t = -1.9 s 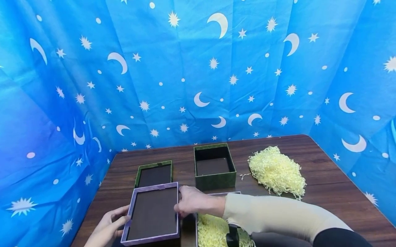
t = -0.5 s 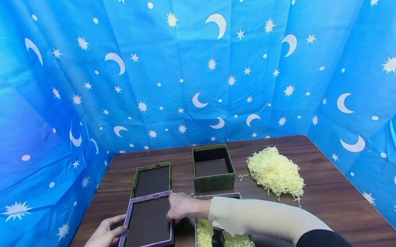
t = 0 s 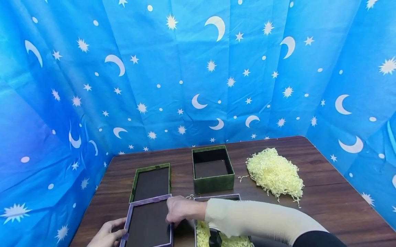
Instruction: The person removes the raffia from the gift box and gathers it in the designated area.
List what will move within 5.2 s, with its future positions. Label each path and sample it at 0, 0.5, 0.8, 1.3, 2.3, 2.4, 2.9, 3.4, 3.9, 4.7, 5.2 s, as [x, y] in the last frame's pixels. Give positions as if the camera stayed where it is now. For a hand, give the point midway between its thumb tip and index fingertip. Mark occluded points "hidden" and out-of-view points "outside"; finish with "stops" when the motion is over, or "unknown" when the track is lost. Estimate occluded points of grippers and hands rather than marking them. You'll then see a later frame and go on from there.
left hand: [131, 226] [132, 227] [132, 227] [132, 227] [132, 214] [134, 212] [143, 201] [155, 195] [170, 197] [189, 204] [193, 210]

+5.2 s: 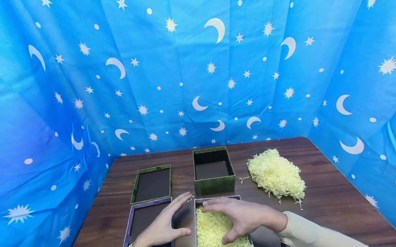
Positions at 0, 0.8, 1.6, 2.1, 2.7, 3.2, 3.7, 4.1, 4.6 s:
right hand: [214, 224] [214, 235] [216, 240] [216, 240] [217, 242] [218, 241] [220, 232] [222, 231] [223, 227]

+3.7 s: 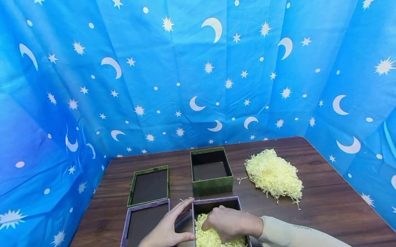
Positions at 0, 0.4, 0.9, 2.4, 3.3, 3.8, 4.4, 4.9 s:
clump of yellow raffia: [213, 237] [213, 236] [213, 233] [214, 227] [215, 223] [217, 217] [222, 212] [230, 209]
right hand: [218, 234] [221, 233] [221, 228] [225, 219] [223, 212] [230, 207] [233, 199] [240, 195]

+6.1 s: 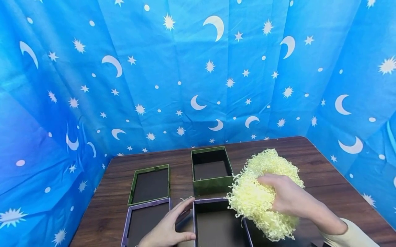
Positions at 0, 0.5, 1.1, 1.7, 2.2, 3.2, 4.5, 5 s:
clump of yellow raffia: [261, 204] [269, 209] [280, 216] [287, 220] [294, 222] [296, 227] stops
right hand: [270, 190] [281, 200] [287, 208] [297, 212] [303, 214] [304, 226] [309, 223] [301, 227]

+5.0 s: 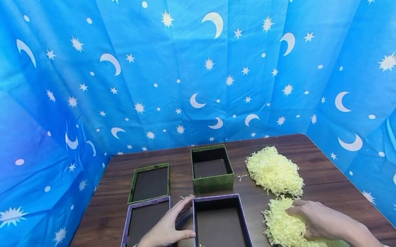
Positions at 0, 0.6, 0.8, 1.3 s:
right hand: [301, 225] [293, 219] [288, 214] [274, 194]

